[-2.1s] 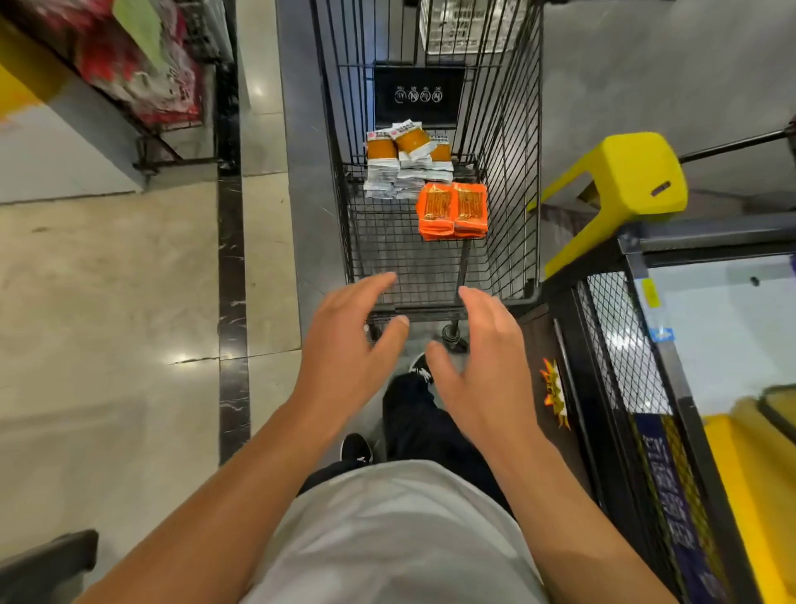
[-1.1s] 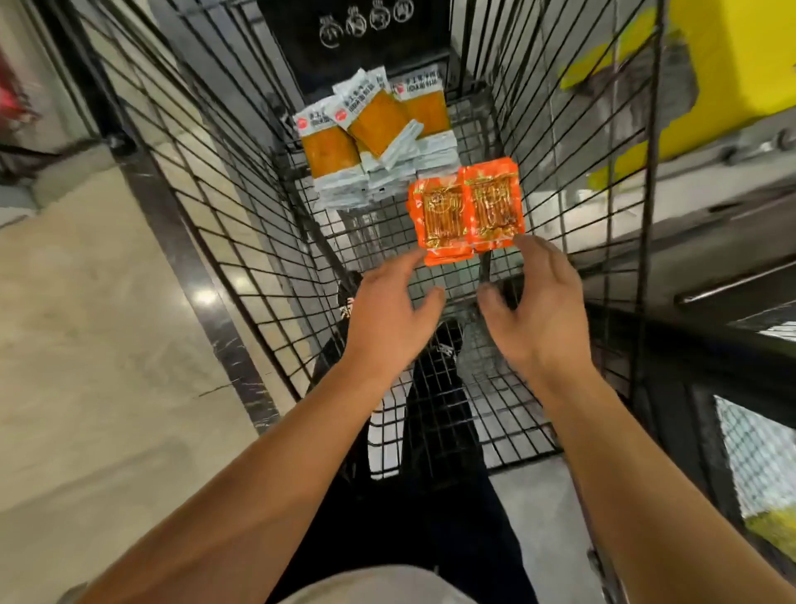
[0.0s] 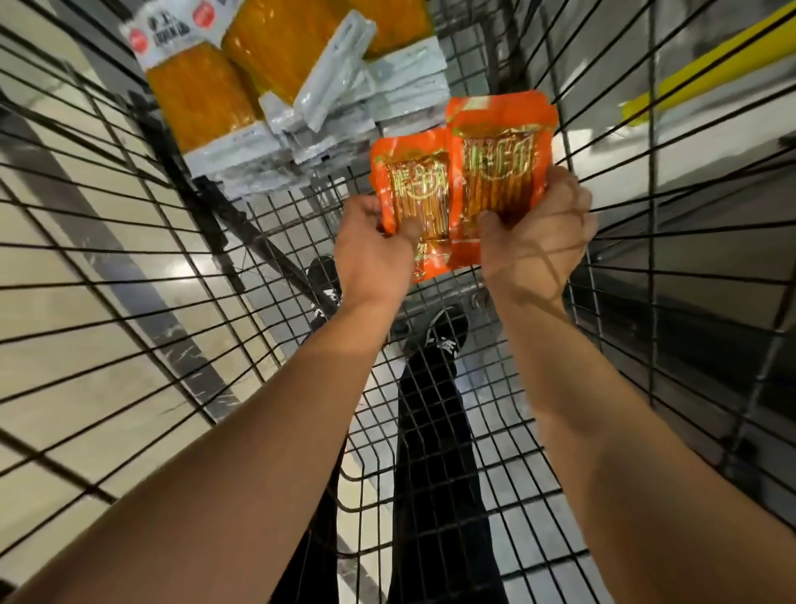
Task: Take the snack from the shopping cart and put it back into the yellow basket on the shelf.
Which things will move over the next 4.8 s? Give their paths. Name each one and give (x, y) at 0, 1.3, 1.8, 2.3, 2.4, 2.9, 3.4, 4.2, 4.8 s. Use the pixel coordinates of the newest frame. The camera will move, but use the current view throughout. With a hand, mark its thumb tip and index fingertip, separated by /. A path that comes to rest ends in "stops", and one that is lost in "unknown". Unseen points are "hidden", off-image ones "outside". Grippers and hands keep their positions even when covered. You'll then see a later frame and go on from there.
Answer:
bunch of orange snack packets: (417, 199) (388, 406) hidden hidden hidden hidden hidden hidden hidden
bunch of orange snack packets: (500, 168) (624, 380) outside hidden hidden hidden outside outside outside
left hand: (413, 220)/(391, 206) (358, 401)/(352, 379) unknown
right hand: (490, 210)/(556, 167) (634, 456)/(646, 388) unknown

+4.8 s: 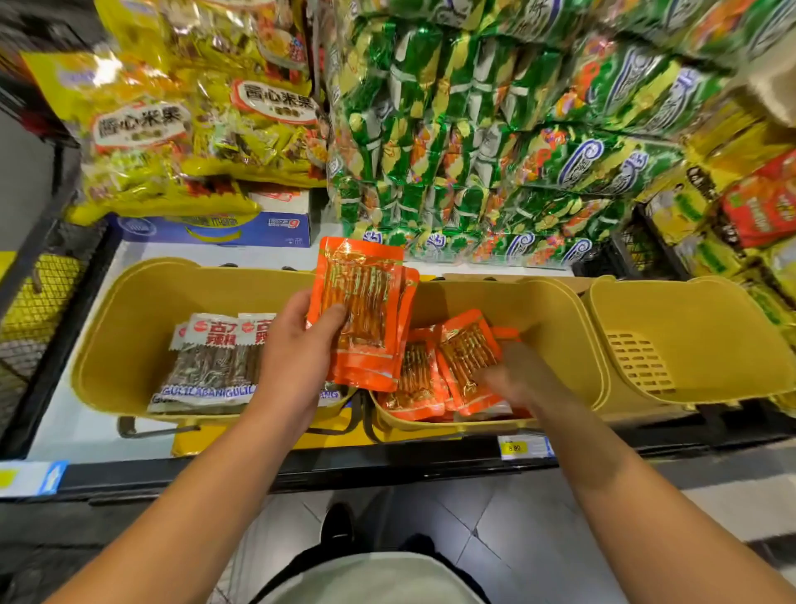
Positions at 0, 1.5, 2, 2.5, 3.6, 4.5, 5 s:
bunch of orange snack packets: (362, 311) (494, 358) (483, 357) (492, 364) hidden hidden hidden
bunch of orange snack packets: (470, 361) (497, 367) (497, 367) (497, 367) hidden hidden hidden
left hand: (337, 302)/(345, 287) (506, 363)/(490, 321) (490, 379)/(487, 334) (452, 373)/(440, 337) outside unknown
right hand: (469, 375)/(470, 375) (576, 342)/(587, 309) (559, 342)/(564, 302) (521, 368)/(513, 333) outside outside outside

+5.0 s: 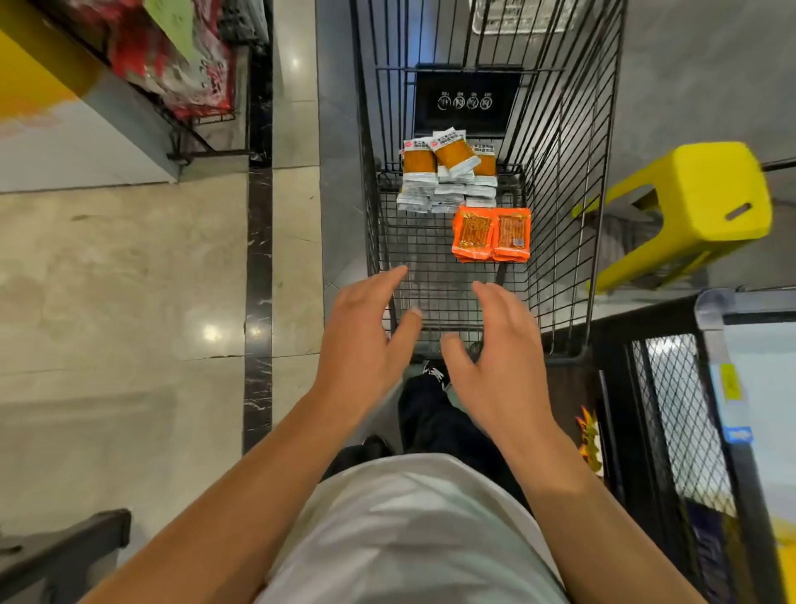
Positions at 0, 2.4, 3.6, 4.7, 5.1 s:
bunch of orange snack packets: (473, 232) (461, 232) (465, 222) outside outside
bunch of orange snack packets: (511, 233) (504, 246) (560, 268) outside outside
left hand: (411, 308)/(402, 263) (457, 232)/(450, 230) (446, 219)/(456, 217) outside outside
right hand: (447, 332)/(475, 283) (492, 251)/(515, 248) (570, 254)/(571, 251) outside outside

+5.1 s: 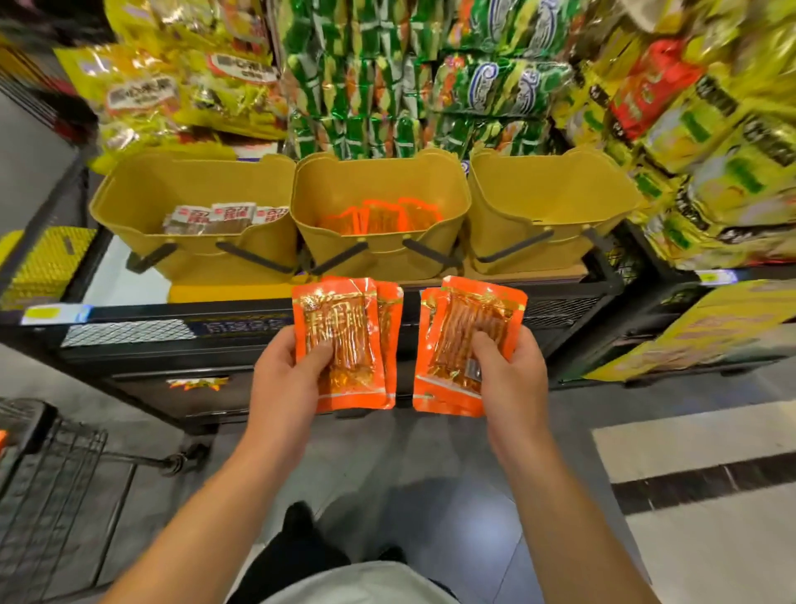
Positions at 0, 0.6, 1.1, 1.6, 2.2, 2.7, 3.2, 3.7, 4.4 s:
bunch of orange snack packets: (345, 342) (349, 190) (361, 167) (423, 209) (419, 208) (419, 208) (419, 208) (419, 208) hidden
bunch of orange snack packets: (469, 345) (460, 210) (469, 173) (496, 156) (441, 144) (340, 220) (333, 224) (339, 204) hidden
left hand: (324, 339)/(333, 328) (336, 198)/(339, 186) (355, 167)/(354, 163) (412, 210)/(407, 207) (369, 181)/(359, 179) (316, 211)/(305, 190) (314, 221)/(302, 195) (322, 230)/(297, 203) (219, 434)/(155, 447)
right hand: (477, 330)/(474, 324) (469, 198)/(470, 191) (475, 166)/(476, 155) (500, 148)/(503, 139) (450, 141)/(443, 127) (345, 210)/(349, 196) (336, 223)/(339, 222) (339, 218)/(333, 198) (244, 379)/(209, 362)

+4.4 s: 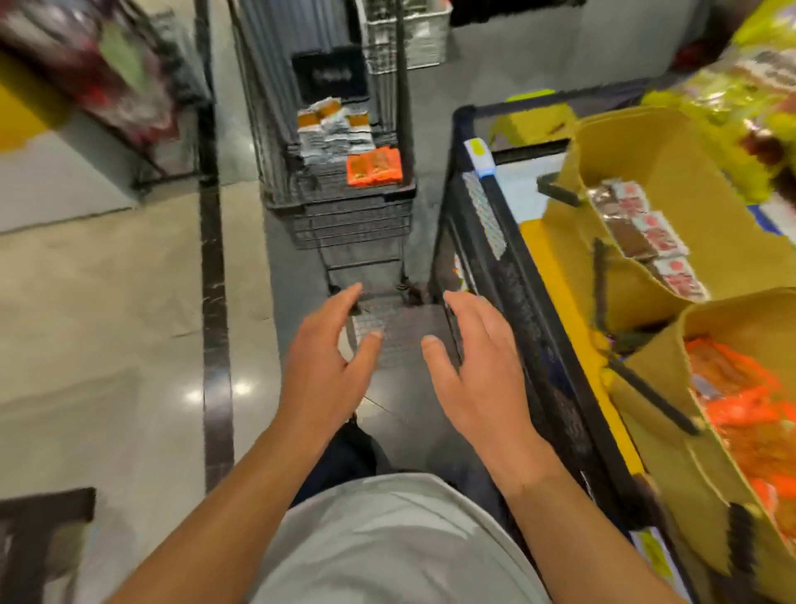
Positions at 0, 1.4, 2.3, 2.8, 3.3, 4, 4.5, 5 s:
bunch of orange snack packets: (361, 169) (361, 169) (361, 169) (355, 174) (352, 173) (340, 178) (341, 186) (329, 147)
bunch of orange snack packets: (387, 164) (387, 164) (387, 164) (385, 173) (384, 181) (376, 191) (375, 196) (375, 157)
left hand: (378, 330)/(362, 284) (259, 82)/(255, 69) (352, 156)/(347, 160) (350, 174)/(346, 169) (348, 173)/(344, 164) (329, 175)/(330, 168) (337, 184)/(338, 178) (321, 137)/(326, 134)
right hand: (431, 334)/(445, 293) (298, 108)/(319, 97) (367, 166)/(387, 168) unknown

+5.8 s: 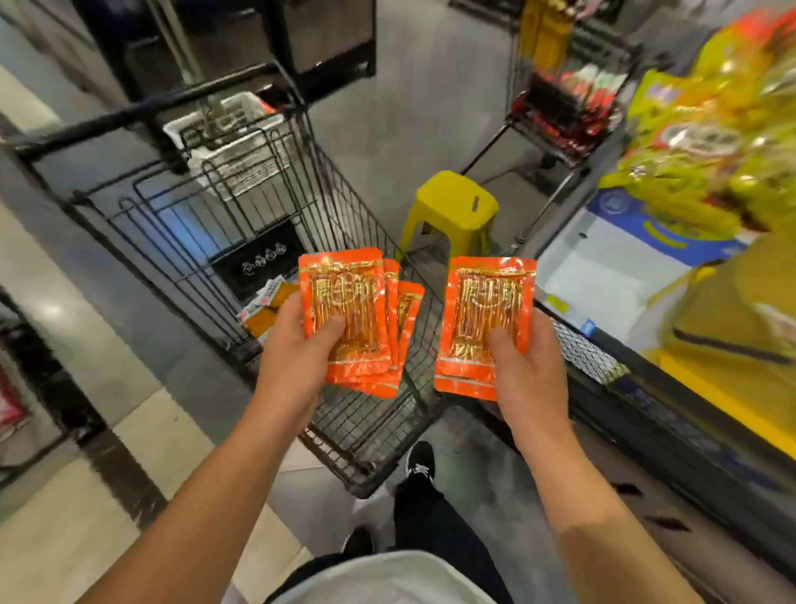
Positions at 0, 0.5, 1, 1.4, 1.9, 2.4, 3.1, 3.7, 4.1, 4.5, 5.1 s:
bunch of orange snack packets: (354, 318) (496, 368) outside outside outside outside outside outside outside outside outside
bunch of orange snack packets: (486, 325) (685, 463) outside outside outside outside outside outside outside outside outside
left hand: (338, 314)/(336, 289) (477, 368)/(487, 337) outside outside outside outside outside outside outside outside outside
right hand: (495, 332)/(490, 318) (700, 470)/(718, 462) outside outside outside outside outside outside outside outside outside

